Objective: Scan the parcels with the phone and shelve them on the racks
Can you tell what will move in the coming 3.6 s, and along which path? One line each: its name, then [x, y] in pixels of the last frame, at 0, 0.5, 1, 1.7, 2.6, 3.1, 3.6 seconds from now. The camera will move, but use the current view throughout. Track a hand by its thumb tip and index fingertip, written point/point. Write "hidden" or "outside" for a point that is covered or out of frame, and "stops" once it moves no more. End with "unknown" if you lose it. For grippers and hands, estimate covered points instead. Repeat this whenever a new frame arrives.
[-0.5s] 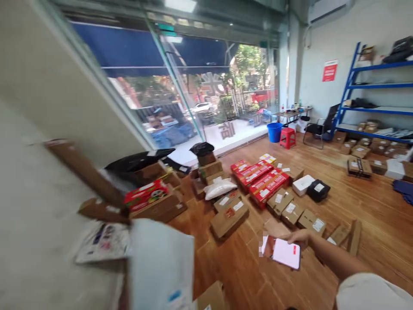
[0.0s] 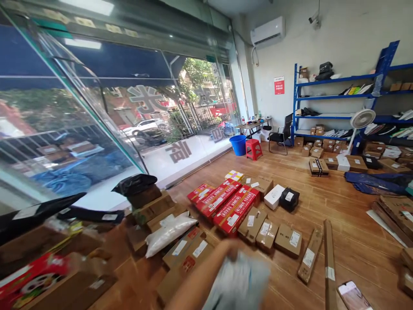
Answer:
smartphone: [275, 304] [305, 257] [237, 272] hidden hidden hidden hidden

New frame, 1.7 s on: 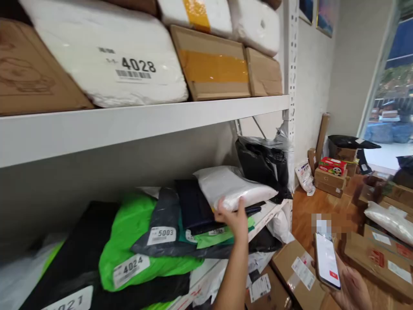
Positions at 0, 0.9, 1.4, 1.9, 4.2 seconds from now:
smartphone: [327, 256] [261, 216] [258, 195] [251, 179] [286, 182]
white plastic mailer: [231, 187] hidden hidden [221, 192] [226, 174]
right hand: [343, 263]/[321, 245] [282, 214]/[255, 209] [267, 184]/[246, 189] [255, 173]/[245, 175] [309, 187]/[273, 182]

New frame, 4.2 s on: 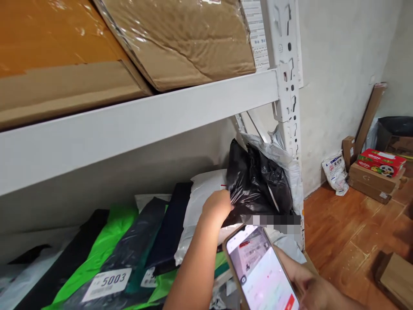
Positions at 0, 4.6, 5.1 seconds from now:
smartphone: [261, 274] [233, 209] [234, 219]
right hand: outside/[246, 254] [238, 204]/[230, 200] [241, 243]/[231, 207]

